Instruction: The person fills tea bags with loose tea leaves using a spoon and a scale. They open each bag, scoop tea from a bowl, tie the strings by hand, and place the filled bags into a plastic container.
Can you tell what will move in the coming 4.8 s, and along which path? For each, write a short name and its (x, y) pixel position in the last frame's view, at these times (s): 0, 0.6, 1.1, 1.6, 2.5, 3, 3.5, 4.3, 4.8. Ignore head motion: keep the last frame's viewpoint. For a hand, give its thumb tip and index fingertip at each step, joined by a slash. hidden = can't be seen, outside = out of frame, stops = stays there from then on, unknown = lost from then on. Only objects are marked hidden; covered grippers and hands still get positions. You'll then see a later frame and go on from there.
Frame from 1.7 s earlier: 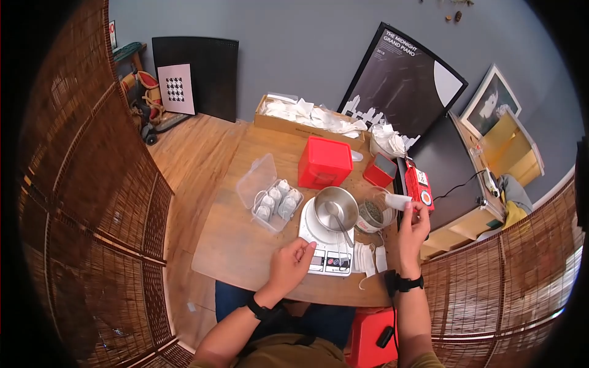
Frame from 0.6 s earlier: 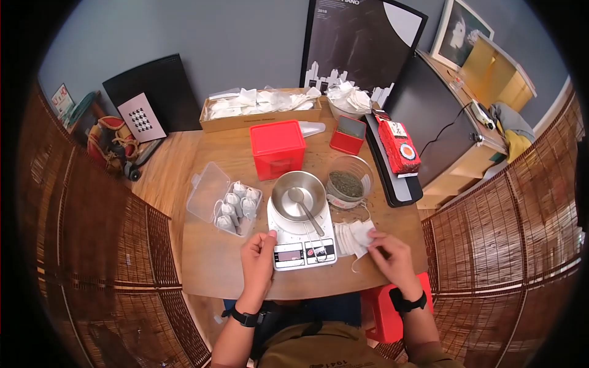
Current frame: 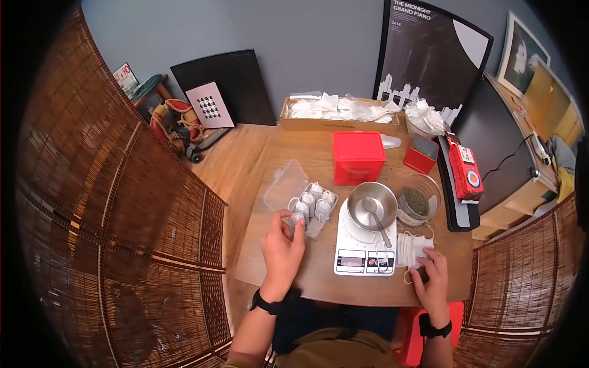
white drawstring tea bag: (295, 220) (329, 239) (366, 283) (370, 281) (369, 284) (370, 284) (370, 282) (450, 199) (436, 187)
left hand: (300, 219)/(295, 221) (321, 242)/(324, 239) (365, 282)/(370, 276) (365, 287)/(365, 283) (366, 287)/(368, 281) (361, 284)/(362, 283) (363, 291)/(372, 275) (353, 267)/(350, 249) (330, 257)/(326, 248)
right hand: (414, 271)/(419, 262) (403, 284)/(407, 279) (373, 289)/(377, 282) (375, 287)/(378, 283) (375, 286)/(377, 282) (378, 285)/(380, 283) (374, 288)/(377, 284) (451, 209)/(456, 200) (443, 190)/(447, 182)

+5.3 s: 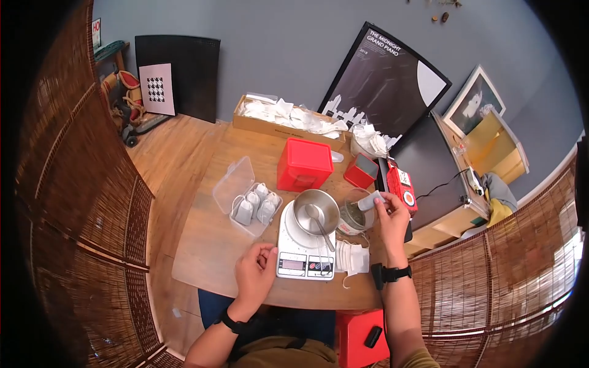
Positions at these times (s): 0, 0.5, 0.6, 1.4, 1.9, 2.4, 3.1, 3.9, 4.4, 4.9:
white drawstring tea bag: (370, 201) (367, 206) (369, 205) (372, 207) (374, 212) (375, 212) (384, 212) (362, 256) stops
white drawstring tea bag: (244, 213) (244, 213) (244, 213) (244, 213) (244, 213) (243, 210) (281, 238) (329, 287) stops
left hand: (275, 251)/(271, 249) (281, 257)/(275, 253) (280, 258)/(275, 254) (283, 256)/(278, 249) (261, 227)/(258, 221) (247, 212)/(246, 209) (278, 242)/(281, 236) (326, 292)/(334, 284) (330, 290)/(333, 284) (328, 288)/(330, 286)
right hand: (375, 202)/(378, 196) (374, 204)/(375, 202) (374, 204)/(376, 203) (379, 201)/(381, 202) (384, 205)/(388, 200) (385, 208)/(389, 203) (395, 213)/(396, 211) (347, 290)/(349, 282) (339, 292)/(343, 287) (342, 292)/(343, 287)

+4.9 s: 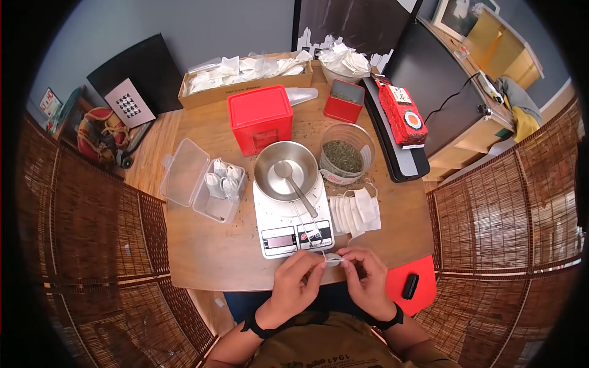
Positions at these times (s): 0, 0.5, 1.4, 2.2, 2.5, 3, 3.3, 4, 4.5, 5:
white drawstring tea bag: (333, 259) (327, 262) (328, 262) (379, 173) (365, 149) (364, 142) (356, 141) stops
left hand: (322, 264)/(324, 262) (320, 265)/(321, 261) (325, 271)/(326, 250) (298, 258)/(287, 237) (258, 238)/(256, 236) (265, 241)/(262, 239) (266, 241)/(263, 240) stops
right hand: (344, 263)/(344, 257) (334, 267)/(333, 259) (335, 269)/(336, 257) (379, 197)/(386, 177) (375, 158)/(376, 143) (377, 146)/(376, 132) (367, 145)/(367, 134) (368, 138)/(373, 126) stops

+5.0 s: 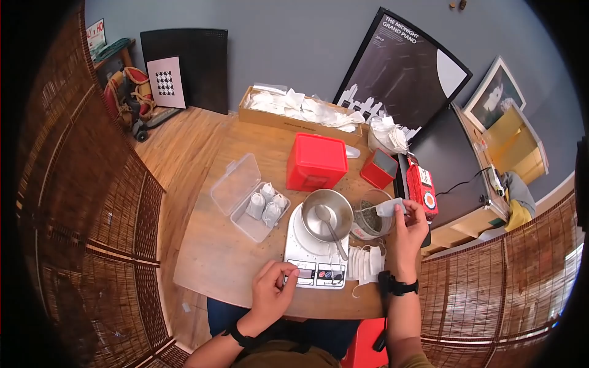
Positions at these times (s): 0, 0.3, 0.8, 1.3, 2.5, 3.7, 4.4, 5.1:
white drawstring tea bag: (389, 208) (381, 210) (383, 218) (390, 215) (398, 209) (385, 261) (384, 265) (385, 260)
white drawstring tea bag: (271, 214) (271, 214) (271, 214) (271, 214) (271, 214) (324, 280) (337, 301) (339, 299)
left hand: (296, 272)/(294, 270) (296, 272)/(294, 270) (297, 272)/(294, 271) (297, 273)/(294, 272) (264, 231)/(268, 215) (318, 283)/(323, 278) (330, 304)/(332, 300) (337, 300)/(343, 292)
right hand: (398, 206)/(403, 202) (388, 209)/(393, 204) (397, 204)/(397, 202) (402, 215)/(403, 214) (414, 214)/(415, 211) (382, 279)/(384, 273) (346, 316)/(351, 309) (383, 276)/(388, 268)

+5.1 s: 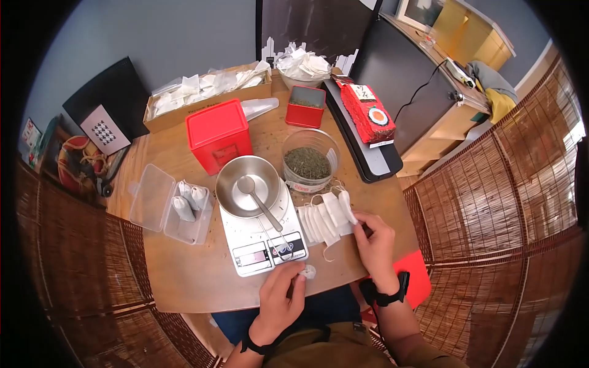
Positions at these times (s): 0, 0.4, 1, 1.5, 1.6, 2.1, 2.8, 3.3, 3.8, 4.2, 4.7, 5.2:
white drawstring tea bag: (347, 207) (373, 182) (327, 152) (329, 154) (330, 151) (340, 148) (342, 213) stops
left hand: (302, 276)/(302, 266) (301, 280)/(303, 270) (300, 284)/(299, 275) (304, 280)/(303, 273) (303, 279)/(303, 273) (303, 278)/(301, 272) (297, 278)/(295, 274) (298, 282)/(297, 275) (301, 283)/(301, 279) (289, 279)/(292, 274) (298, 281)/(301, 276) (297, 283)/(298, 278)
right hand: (355, 226)/(357, 214) (376, 196)/(375, 191) (342, 146)/(349, 148) (343, 139)/(346, 138) (347, 138)/(349, 138) (362, 156)/(361, 152) (327, 276)/(324, 268) (314, 276)/(313, 269) (313, 279)/(311, 272) (323, 267)/(323, 263) (314, 275)/(313, 267) (317, 273)/(314, 268)

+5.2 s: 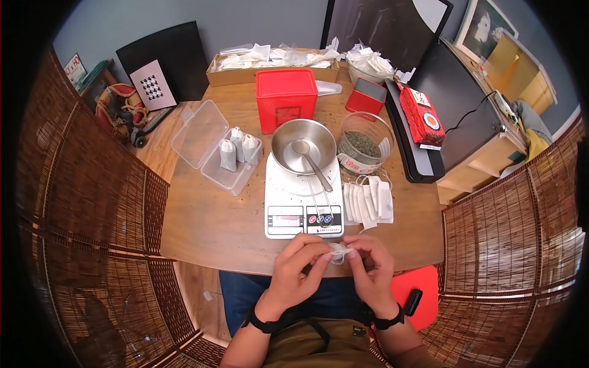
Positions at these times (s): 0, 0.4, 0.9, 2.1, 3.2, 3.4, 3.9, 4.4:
white drawstring tea bag: (340, 252) (340, 252) (337, 250) (380, 124) (373, 129) (375, 129) (375, 130) (382, 123)
left hand: (328, 256)/(330, 250) (333, 260)/(340, 239) (333, 265)/(330, 237) (331, 256)/(331, 239) (333, 257)/(332, 246) stops
right hand: (349, 252)/(348, 245) (347, 253)/(346, 244) (331, 269)/(340, 244) (385, 123)/(391, 115) (386, 124)/(389, 121) (392, 120)/(394, 118) (393, 120)/(395, 119) (398, 116)/(399, 117)

